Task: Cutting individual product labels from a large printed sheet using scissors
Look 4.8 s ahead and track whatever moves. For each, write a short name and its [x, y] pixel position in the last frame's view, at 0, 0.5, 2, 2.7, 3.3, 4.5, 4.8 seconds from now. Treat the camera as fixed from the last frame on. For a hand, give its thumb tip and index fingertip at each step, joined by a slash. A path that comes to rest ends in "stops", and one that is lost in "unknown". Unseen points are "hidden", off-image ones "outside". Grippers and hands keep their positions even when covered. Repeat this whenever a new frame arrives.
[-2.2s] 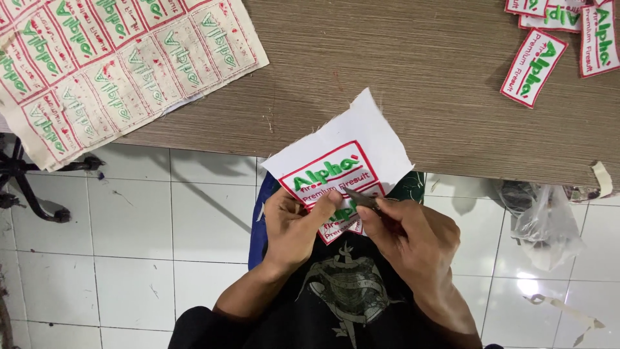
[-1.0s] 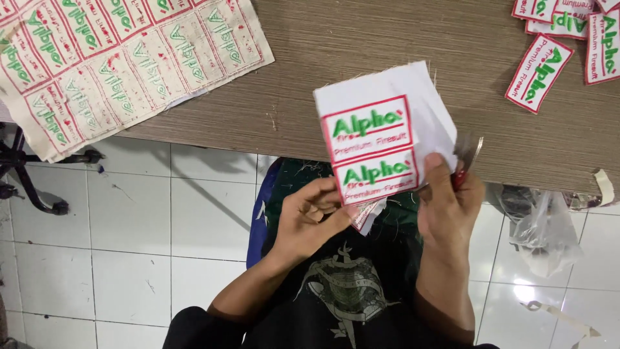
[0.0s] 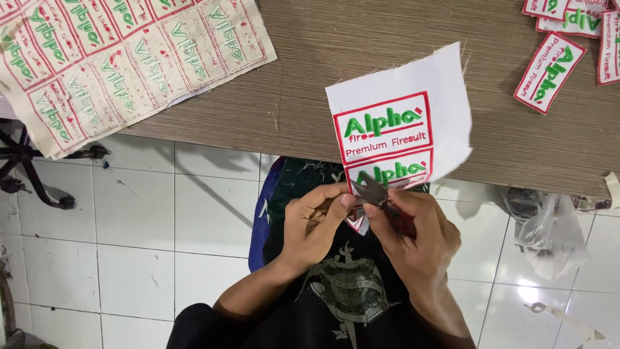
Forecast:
white fabric strip of Alpha labels: [395, 138] [396, 138] [357, 154] [362, 160] [364, 155] [387, 149] [388, 147]
red-handled thread snips: [387, 207] [388, 207] [388, 240] [407, 228] [386, 240] [441, 195] [422, 201]
left hand: [349, 200]/[356, 185] [359, 213]/[361, 185] [347, 203]/[350, 185] [347, 205]/[359, 191] [347, 204]/[357, 195] [373, 193]/[374, 176] [369, 198]/[373, 193]
right hand: [369, 207]/[393, 195] [370, 209]/[400, 195] [371, 237]/[396, 230] [403, 244]/[416, 222] [374, 240]/[394, 234] [418, 163]/[409, 184] [409, 203]/[429, 188]

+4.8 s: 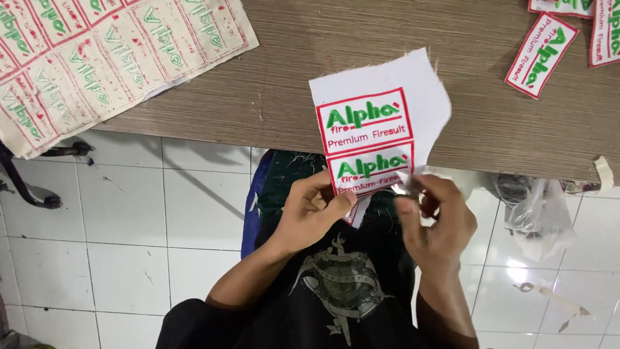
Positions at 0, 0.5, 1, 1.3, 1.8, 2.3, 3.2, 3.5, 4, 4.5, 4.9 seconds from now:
white fabric strip of Alpha labels: [378, 138] [380, 143] [390, 141] [402, 140] [400, 168] [405, 178] [401, 173] [389, 164] [380, 148] [390, 143] [386, 141]
red-handled thread snips: [415, 192] [405, 196] [403, 205] [408, 198] [413, 196] [412, 208] [431, 213] [464, 206] [424, 203] [395, 204] [399, 200]
left hand: [360, 191]/[364, 186] [357, 193]/[366, 186] [358, 191]/[360, 161] [353, 195]/[353, 156] [355, 201]/[358, 153] [359, 200]/[360, 154] [353, 203]/[356, 163] [362, 216]/[358, 165] [354, 205]/[351, 166] [350, 198]/[355, 170] [345, 199]/[351, 168]
right hand: [401, 195]/[421, 179] [385, 196]/[415, 180] [386, 202]/[410, 196] [388, 199]/[418, 197] [389, 203]/[420, 185] [393, 214]/[424, 204] [409, 216]/[434, 204] [426, 213]/[433, 205] [400, 207]/[423, 190] [380, 207]/[406, 192] [385, 202]/[408, 189]

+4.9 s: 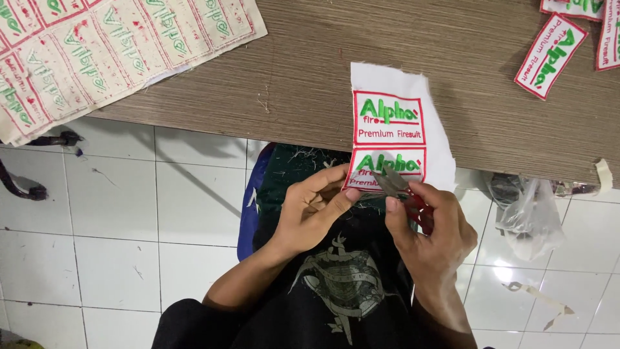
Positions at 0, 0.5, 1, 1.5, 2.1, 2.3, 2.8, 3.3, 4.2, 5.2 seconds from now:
red-handled thread snips: [408, 198] [405, 201] [409, 202] [398, 205] [402, 204] [398, 205] [398, 211] [399, 209] [394, 212] [391, 210]
left hand: [354, 196]/[359, 164] [357, 194]/[365, 162] [357, 195]/[363, 165] [356, 199]/[368, 183] [350, 191]/[363, 172] [351, 191]/[364, 175] [356, 196]/[365, 174] [356, 199]/[368, 179] [358, 200]/[368, 175] [357, 202]/[363, 167]
right hand: [393, 199]/[417, 187] [387, 203]/[413, 193] [393, 204]/[420, 195] [381, 211]/[411, 199] [386, 211]/[412, 198] [384, 208]/[409, 198] [380, 212]/[412, 205] [382, 211]/[410, 201] [376, 214]/[406, 204] [374, 212]/[403, 205]

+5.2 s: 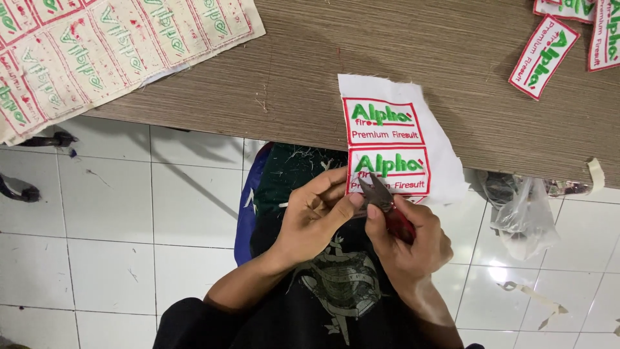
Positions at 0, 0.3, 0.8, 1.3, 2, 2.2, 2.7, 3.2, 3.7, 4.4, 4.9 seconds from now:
white fabric strip of Alpha labels: [396, 142] [393, 140] [395, 139] [408, 147] [401, 142] [406, 146] [413, 147] [410, 149] [413, 148] [409, 160] [410, 156]
red-handled thread snips: [389, 208] [389, 208] [386, 206] [408, 208] [399, 209] [406, 211] [404, 198] [401, 203] [399, 202] [411, 200] [383, 203]
left hand: [356, 200]/[362, 166] [354, 198]/[362, 167] [364, 195]/[368, 168] [357, 191]/[361, 159] [342, 183]/[359, 171] [358, 196]/[359, 174] [361, 193]/[363, 175] [365, 192]/[369, 176] [366, 190]/[372, 174] [349, 176]/[358, 176] [339, 181]/[345, 183]
right hand: [372, 210]/[401, 203] [374, 209]/[401, 201] [373, 204]/[399, 199] [392, 218]/[417, 203] [383, 212]/[411, 204] [390, 215]/[420, 206] [388, 195]/[414, 188] [384, 198]/[411, 192] [381, 201]/[406, 191] [398, 201]/[421, 187] [373, 207]/[390, 204]

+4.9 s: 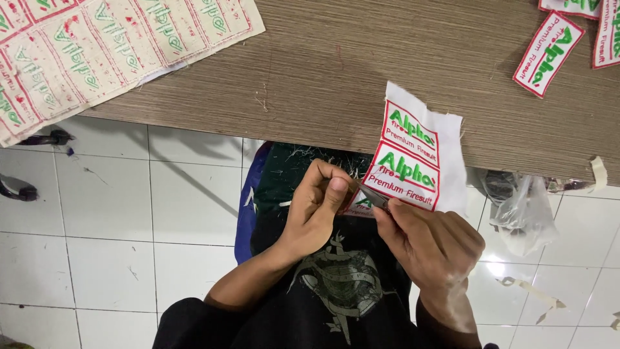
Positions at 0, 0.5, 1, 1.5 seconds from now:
white fabric strip of Alpha labels: [413, 157] [399, 145] [405, 149] [408, 151]
red-handled thread snips: [386, 205] [402, 201] [400, 204] [401, 206]
left hand: [341, 182]/[347, 184] [358, 199]/[361, 173] [353, 193]/[362, 174] [357, 195]/[364, 179]
right hand: [375, 208]/[393, 206] [388, 208]/[413, 195] [385, 211]/[411, 198] [387, 211]/[413, 202]

